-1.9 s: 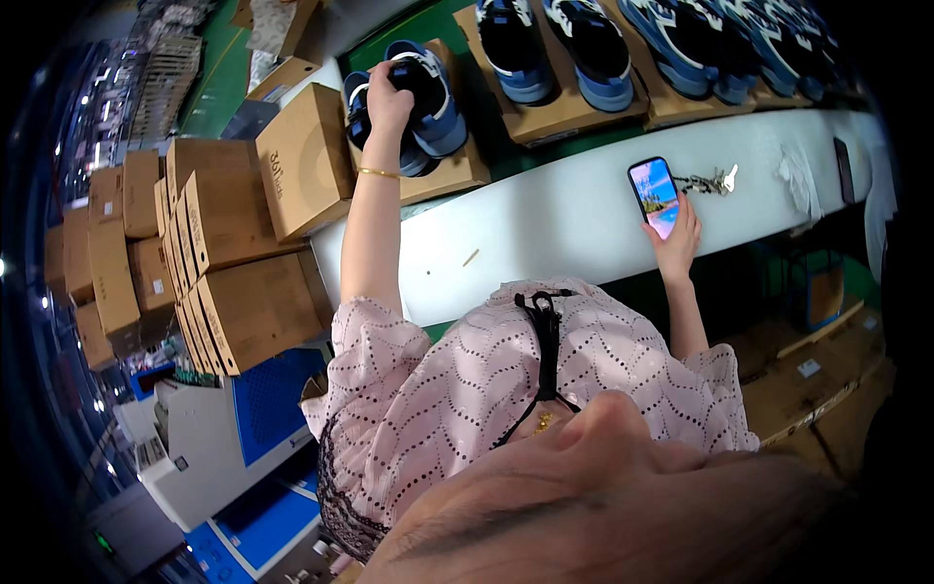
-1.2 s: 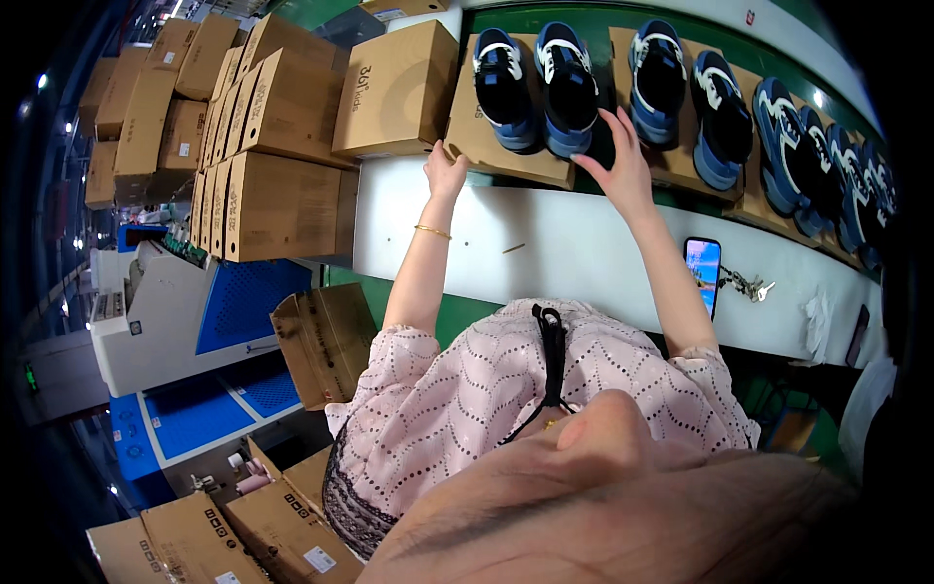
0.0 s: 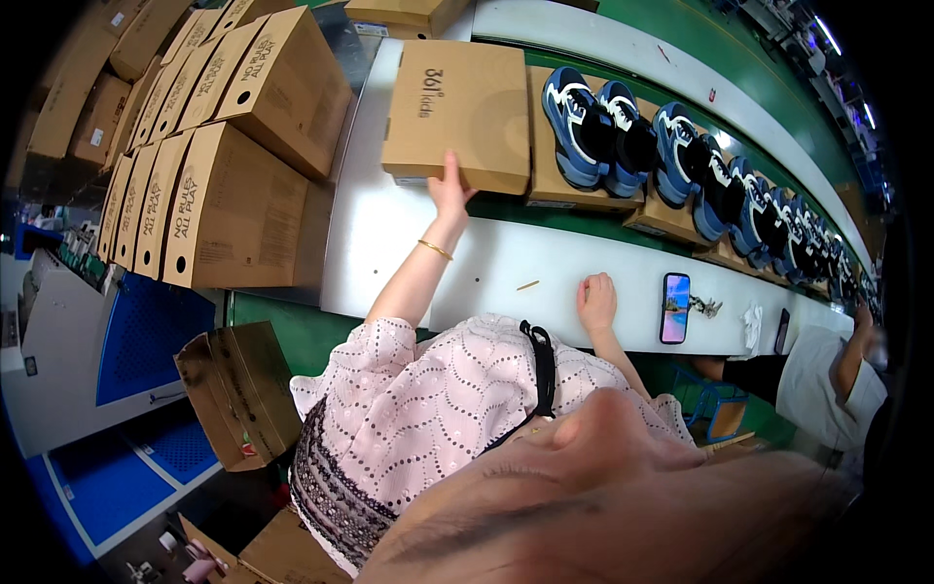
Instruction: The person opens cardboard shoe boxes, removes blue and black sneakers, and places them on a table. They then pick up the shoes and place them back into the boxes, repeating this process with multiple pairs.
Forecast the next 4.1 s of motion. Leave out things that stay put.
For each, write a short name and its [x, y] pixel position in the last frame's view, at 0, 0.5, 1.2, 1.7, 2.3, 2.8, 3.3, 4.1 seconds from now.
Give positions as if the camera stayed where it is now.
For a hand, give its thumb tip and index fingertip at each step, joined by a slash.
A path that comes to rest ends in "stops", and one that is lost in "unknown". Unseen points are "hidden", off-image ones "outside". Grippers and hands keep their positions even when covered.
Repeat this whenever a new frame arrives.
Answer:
brown cardboard shoe box: [457, 114] [465, 127] [483, 125] [495, 135] [499, 142] stops
blue and black sneaker: hidden hidden [470, 145] [499, 105] [491, 93] [628, 109] [653, 142] [422, 138]
blue and black sneaker: hidden hidden hidden hidden [470, 137] [483, 242] [482, 255] [478, 254]
white patterned tissue paper: hidden [466, 119] [480, 109] [468, 101] [481, 83] [507, 102] [486, 142] hidden
left hand: [453, 155]/[451, 164] [576, 204]/[560, 167] [482, 178]/[464, 178] [460, 169]/[451, 148] [477, 148]/[461, 126] [435, 224]/[454, 193] [487, 185]/[487, 170] [477, 192]/[464, 159]
right hand: [585, 285]/[590, 287] [514, 247]/[519, 242] [490, 179]/[488, 178] [516, 111]/[521, 102] [637, 146]/[635, 135] [737, 202]/[716, 167] [734, 219]/[730, 205] [521, 288]/[527, 231]

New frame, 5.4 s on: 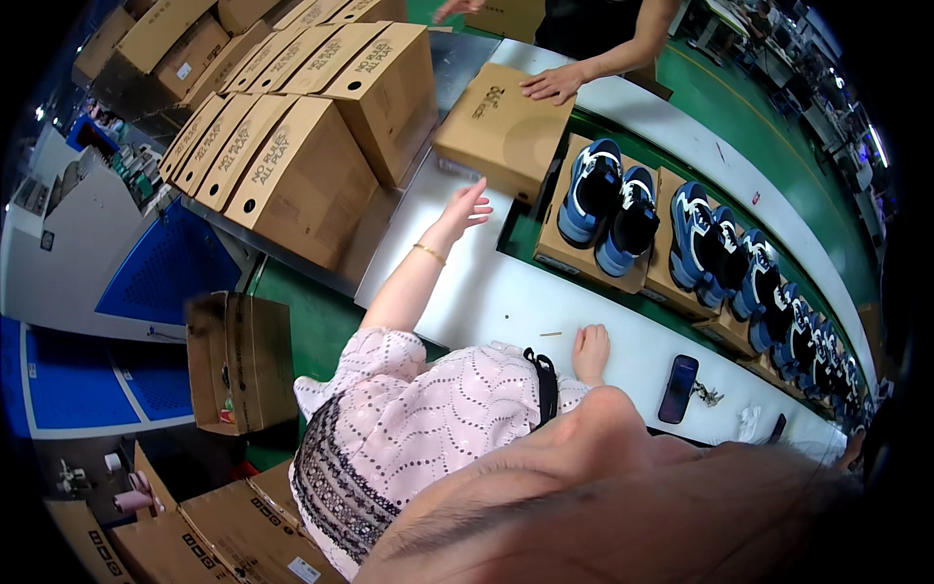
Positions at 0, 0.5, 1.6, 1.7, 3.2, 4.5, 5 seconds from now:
brown cardboard shoe box: [504, 128] [503, 144] [529, 160] [528, 160] [498, 186] [498, 186] [549, 188]
blue and black sneaker: hidden [490, 164] [545, 160] [543, 160] [573, 169] [755, 286] [670, 233]
blue and black sneaker: hidden hidden hidden hidden [467, 162] [461, 265] [461, 265]
white patterned tissue paper: hidden [479, 131] [504, 141] [502, 141] [442, 111] [495, 121] [561, 178]
left hand: [485, 181]/[480, 190] [546, 188]/[531, 169] [517, 211]/[506, 212] [515, 210]/[505, 207] [469, 202]/[455, 166] [438, 205]/[433, 185] [513, 186]/[515, 185]
right hand: [583, 331]/[587, 336] [577, 336]/[582, 338] [524, 185]/[526, 180] [526, 178]/[529, 172] [627, 196]/[635, 181] [790, 367]/[783, 340] [747, 298]/[740, 278]

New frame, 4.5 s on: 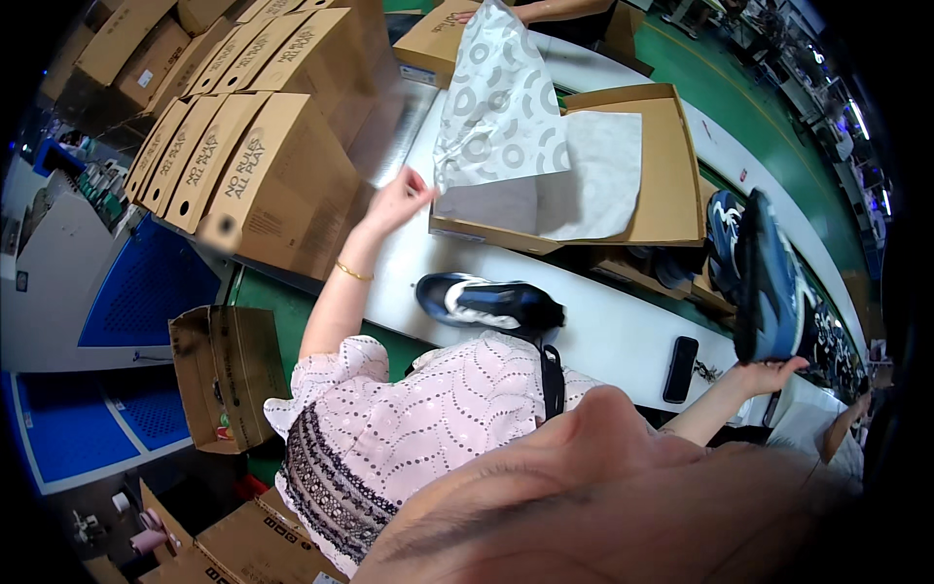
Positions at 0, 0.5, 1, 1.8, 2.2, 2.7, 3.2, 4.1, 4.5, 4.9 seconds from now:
brown cardboard shoe box: [504, 182] [564, 183] [624, 233] stops
blue and black sneaker: [769, 280] [693, 232] [563, 157] [609, 219] stops
blue and black sneaker: [489, 304] [489, 304] [489, 304] [504, 285] [648, 198] [626, 213] stops
white patterned tissue paper: [496, 109] [567, 169] hidden hidden hidden hidden hidden hidden hidden hidden
brown cardboard shoe box: [435, 44] [435, 44] [435, 44] [472, 110] [476, 133] [462, 146] [510, 144] [499, 154] stops
blue and black sneaker: hidden hidden hidden hidden hidden hidden hidden [495, 135] [490, 183] [572, 159]
white patterned tissue paper: [464, 10] [464, 10] [464, 10] [464, 10] [464, 10] [464, 10] [492, 130] [445, 131] [475, 102] [443, 101]
left hand: [439, 205]/[430, 183] [516, 179]/[517, 178] [455, 232]/[457, 228] [446, 146]/[455, 157] [452, 181]/[459, 183] [594, 236]/[583, 194] [447, 185]/[431, 187] [421, 177]/[413, 164] [417, 161]/[408, 141] [427, 136]/[428, 136]
right hand: [803, 360]/[794, 331] [769, 298]/[760, 276] [570, 201]/[585, 183] [547, 302]/[555, 284] [641, 263]/[650, 251] [486, 218]/[482, 203] [469, 199]/[467, 192] [479, 135]/[482, 117] [480, 149]/[489, 139] [589, 131]/[592, 134]

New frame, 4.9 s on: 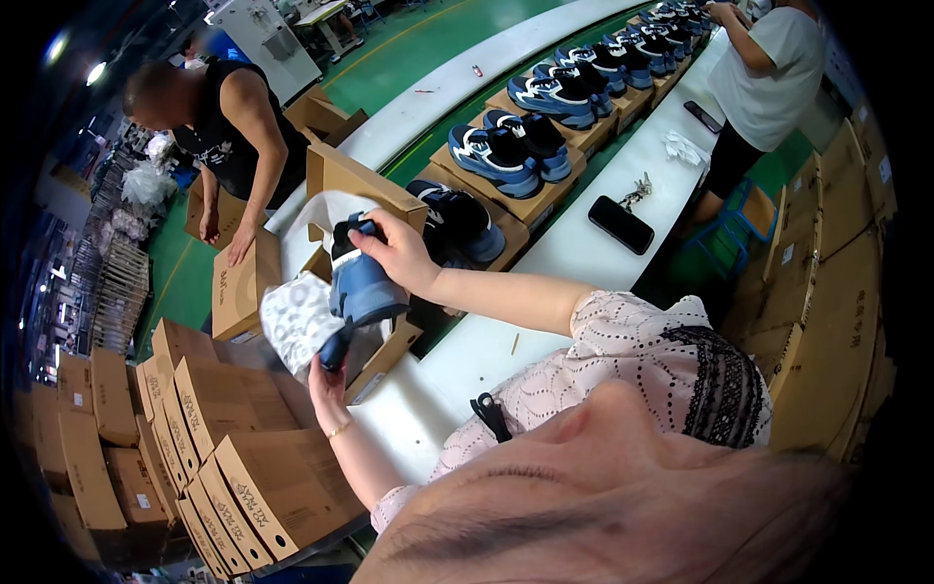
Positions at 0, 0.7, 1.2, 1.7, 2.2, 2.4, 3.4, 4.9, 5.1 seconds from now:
brown cardboard shoe box: [358, 328] [358, 328] [344, 323] [354, 337] [364, 312] [373, 315] stops
blue and black sneaker: [365, 273] [385, 246] [473, 175] [317, 332] [335, 355] stops
blue and black sneaker: [334, 347] [400, 417] [400, 417] [400, 417] [399, 421] [416, 417] [413, 282] [392, 308] [392, 308]
white patterned tissue paper: [299, 321] [322, 318] [358, 286] hidden hidden hidden hidden hidden hidden
brown cardboard shoe box: [245, 285] [245, 285] [245, 285] [245, 285] [245, 285] [245, 285] [289, 348] [307, 377] [309, 370]
left hand: [323, 348]/[326, 346] [334, 376]/[289, 365] [359, 339]/[361, 342] [327, 373]/[322, 364] [356, 372]/[355, 359] [338, 386]/[345, 373] [305, 364]/[316, 365] [344, 331]/[341, 316] [358, 317]/[360, 301]
right hand: [354, 238]/[362, 231] [427, 169]/[422, 160] [509, 116]/[507, 105] [347, 295]/[333, 285] [447, 401]/[425, 393] [439, 385]/[428, 371] [449, 265]/[446, 246] [489, 352]/[493, 349] [451, 381]/[449, 379]

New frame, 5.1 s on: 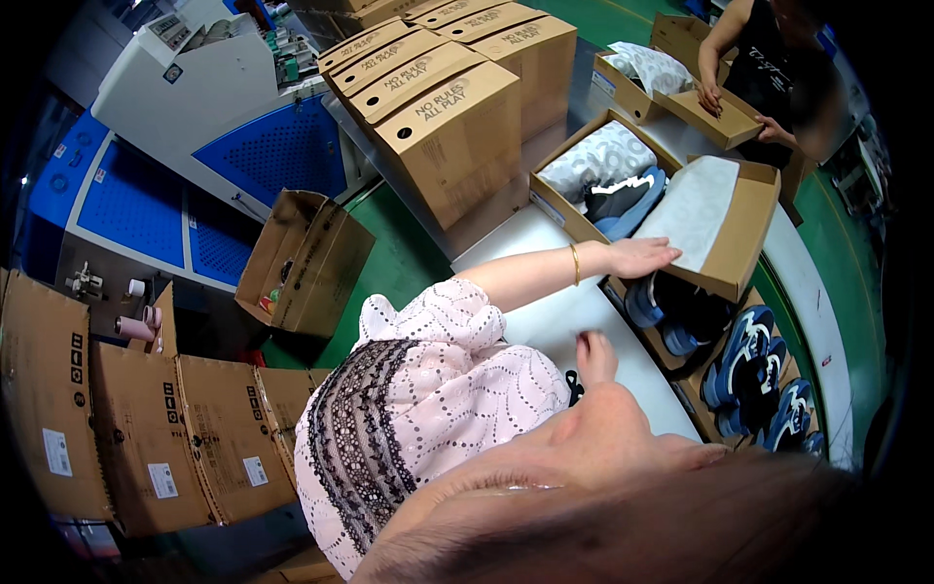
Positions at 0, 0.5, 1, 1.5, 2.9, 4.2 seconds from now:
blue and black sneaker: [628, 203] [634, 195] [640, 204] [659, 183] [765, 361] [606, 179]
blue and black sneaker: hidden hidden hidden hidden [556, 281] [573, 341]
white patterned tissue paper: [598, 161] [598, 161] [602, 158] [608, 168] [616, 175] hidden
left hand: [670, 255]/[678, 252] [610, 203]/[603, 210] [595, 224]/[583, 230] [584, 213]/[584, 207] [539, 211]/[532, 186] [569, 184]/[566, 159]
right hand: [582, 340]/[584, 338] [610, 227]/[610, 214] [606, 224]/[611, 219] [666, 175]/[681, 176] [785, 409]/[793, 401] [603, 381]/[627, 333]

